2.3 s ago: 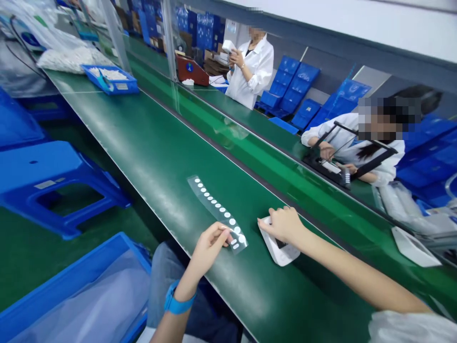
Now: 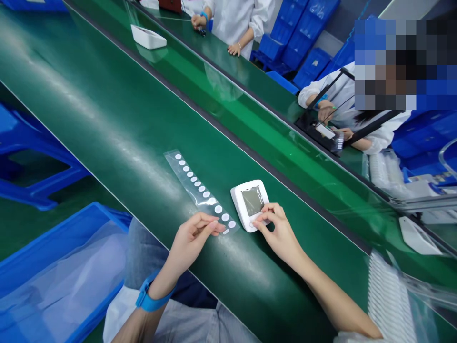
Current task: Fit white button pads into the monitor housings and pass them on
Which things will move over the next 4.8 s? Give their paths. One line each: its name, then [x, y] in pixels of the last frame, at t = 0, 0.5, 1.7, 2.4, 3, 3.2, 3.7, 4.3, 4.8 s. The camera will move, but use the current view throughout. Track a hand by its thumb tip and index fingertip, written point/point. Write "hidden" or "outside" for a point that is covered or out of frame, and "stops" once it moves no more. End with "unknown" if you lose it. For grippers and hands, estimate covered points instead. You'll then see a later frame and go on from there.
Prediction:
clear strip of round button pads: [201, 191] [201, 191] [209, 198] [213, 198] [209, 200] [207, 197] [199, 193] stops
left hand: [218, 221]/[218, 222] [219, 221]/[219, 222] [231, 227]/[226, 227] [231, 233]/[228, 235] [230, 234]/[227, 234] [225, 227]/[222, 228] [222, 224]/[218, 225] stops
right hand: [255, 221]/[256, 224] [255, 221]/[256, 223] [251, 230]/[253, 229] [247, 245]/[240, 246] [244, 241]/[243, 242] [239, 253]/[237, 256] [270, 216]/[269, 219] [269, 216]/[269, 219] [270, 212]/[271, 208]

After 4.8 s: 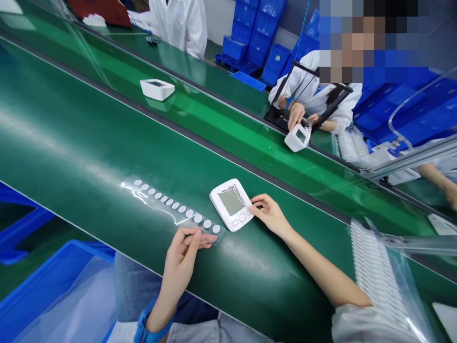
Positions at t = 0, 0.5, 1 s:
white monitor housing: [232, 204] [230, 199] [272, 128]
clear strip of round button pads: [174, 206] [195, 204] [197, 222]
left hand: [202, 231]/[200, 233] [211, 232]/[212, 240] [219, 246]/[216, 247]
right hand: [250, 207]/[252, 202] [251, 199]/[244, 189] [271, 127]/[277, 123]

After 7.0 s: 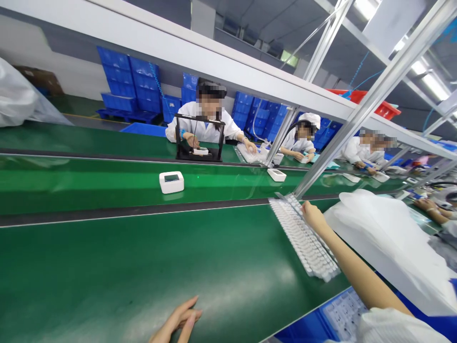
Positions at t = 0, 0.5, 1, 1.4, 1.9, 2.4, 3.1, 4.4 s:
white monitor housing: [171, 182] [171, 182] [171, 182] [174, 184] [160, 247] [157, 251] [163, 248] [163, 248]
clear strip of round and oval button pads: hidden [286, 195] [149, 286] [149, 286] [153, 338] outside outside outside
right hand: [303, 208]/[303, 208] [296, 200]/[296, 205] [172, 202]/[186, 196] [176, 191]/[183, 171] [186, 229]/[155, 246] [187, 249]/[157, 265] [113, 301]/[125, 268] [131, 317]/[124, 325]

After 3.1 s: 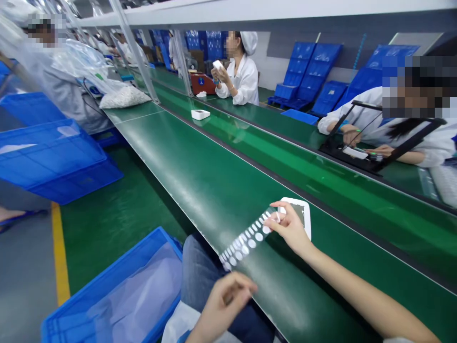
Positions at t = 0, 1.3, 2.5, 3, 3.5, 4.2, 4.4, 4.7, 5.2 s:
clear strip of round and oval button pads: [250, 238] [265, 263] [258, 268] [258, 262] [260, 263] [280, 266] [286, 270] [292, 270] [272, 256]
left hand: [250, 291]/[256, 294] [266, 248]/[268, 244] [258, 246]/[262, 241] [258, 246]/[262, 243] [258, 246]/[262, 244] [274, 254]/[276, 255] [276, 255]/[278, 256] [277, 259]/[279, 260] [260, 243]/[261, 242]
right hand: [265, 222]/[271, 210] [268, 241]/[265, 241] [291, 235]/[292, 240] [287, 230]/[290, 234] [290, 228]/[294, 226] [278, 248]/[277, 246] [282, 248]/[279, 247] [285, 252]/[283, 251] [304, 237]/[304, 241]

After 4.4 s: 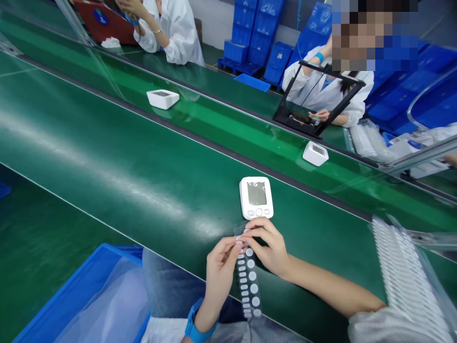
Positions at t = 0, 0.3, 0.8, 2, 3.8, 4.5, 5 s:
white monitor housing: [256, 197] [256, 197] [257, 196] [260, 196] [273, 124] [412, 199] [412, 199]
clear strip of round and oval button pads: [248, 272] [252, 271] [228, 263] [229, 264] [230, 261] [234, 246] [222, 252]
white monitor housing: [163, 98] [163, 98] [163, 98] [163, 98] [163, 98] [163, 98] [187, 109]
left hand: [241, 243]/[244, 242] [243, 246]/[245, 245] [224, 236]/[225, 233] [224, 238]/[223, 234] [229, 240]/[232, 239] [231, 238]/[236, 243] [220, 230]/[225, 233]
right hand: [246, 236]/[242, 237] [249, 238]/[246, 240] [266, 214]/[266, 218] [269, 206]/[276, 203] [276, 126]/[278, 124] [254, 113]/[261, 115] [206, 134]/[210, 106]

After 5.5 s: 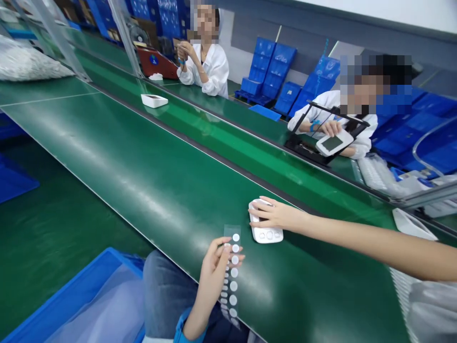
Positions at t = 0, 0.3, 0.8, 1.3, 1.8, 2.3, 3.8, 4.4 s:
clear strip of round and oval button pads: [231, 274] [239, 284] [268, 303] [242, 288] [242, 282] [242, 280] [269, 300] [258, 286]
left hand: [230, 245]/[230, 242] [239, 252]/[240, 251] [254, 262]/[257, 261] [235, 251]/[238, 245] [236, 251]/[238, 247] [233, 249]/[235, 245] [250, 275]/[253, 268] [246, 256]/[251, 256]
right hand: [270, 219]/[251, 230] [272, 219]/[255, 215] [257, 253]/[251, 257] [264, 233]/[265, 236] [263, 233]/[265, 236] [264, 231]/[266, 228] [263, 271]/[261, 274] [279, 228]/[279, 233]

